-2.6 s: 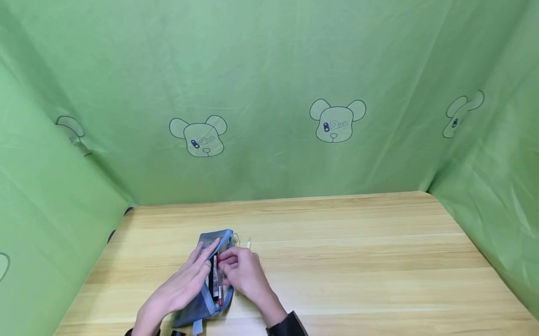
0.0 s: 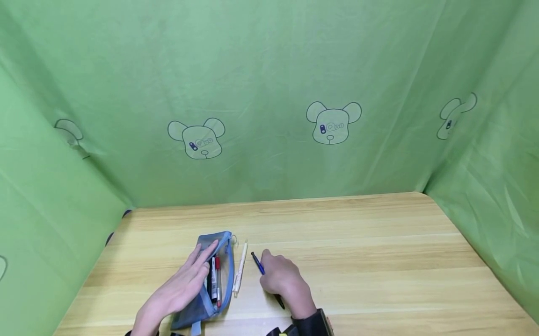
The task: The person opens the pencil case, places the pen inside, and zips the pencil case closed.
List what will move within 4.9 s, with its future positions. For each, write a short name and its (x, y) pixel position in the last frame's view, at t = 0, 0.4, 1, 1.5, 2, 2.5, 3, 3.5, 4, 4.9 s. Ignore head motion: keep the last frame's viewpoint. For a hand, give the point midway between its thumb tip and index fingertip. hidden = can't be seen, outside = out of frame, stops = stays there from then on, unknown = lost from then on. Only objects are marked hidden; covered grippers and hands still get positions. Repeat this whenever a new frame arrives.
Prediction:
blue and black pen: (268, 280) (262, 269) (254, 266) (241, 271) (233, 271) (214, 277) (208, 283) stops
cream white pen: (241, 269) (241, 269) (241, 269) (241, 269) (241, 269) (241, 269) (241, 269) (238, 267) (239, 266) (252, 263)
right hand: (267, 273) (261, 257) (255, 265) (244, 271) (233, 265) (214, 269) (244, 248) (246, 253) (244, 263) (251, 254)

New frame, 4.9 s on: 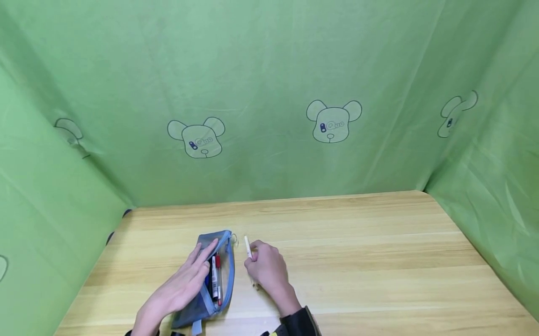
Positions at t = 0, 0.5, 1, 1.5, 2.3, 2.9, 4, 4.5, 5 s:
cream white pen: (251, 261) (259, 256) (262, 263) (253, 265) (235, 268) (220, 272) hidden hidden hidden
right hand: (251, 253) (258, 246) (258, 252) (253, 264) (236, 265) (222, 263) (243, 247) stops

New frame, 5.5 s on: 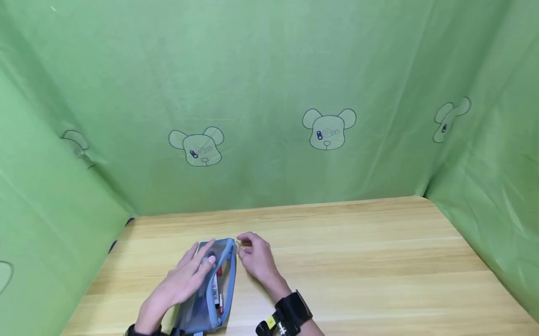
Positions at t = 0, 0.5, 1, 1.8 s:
left hand: (216, 246) (227, 237) (234, 240) (236, 240)
right hand: (240, 243) (237, 244) (238, 246) (236, 259)

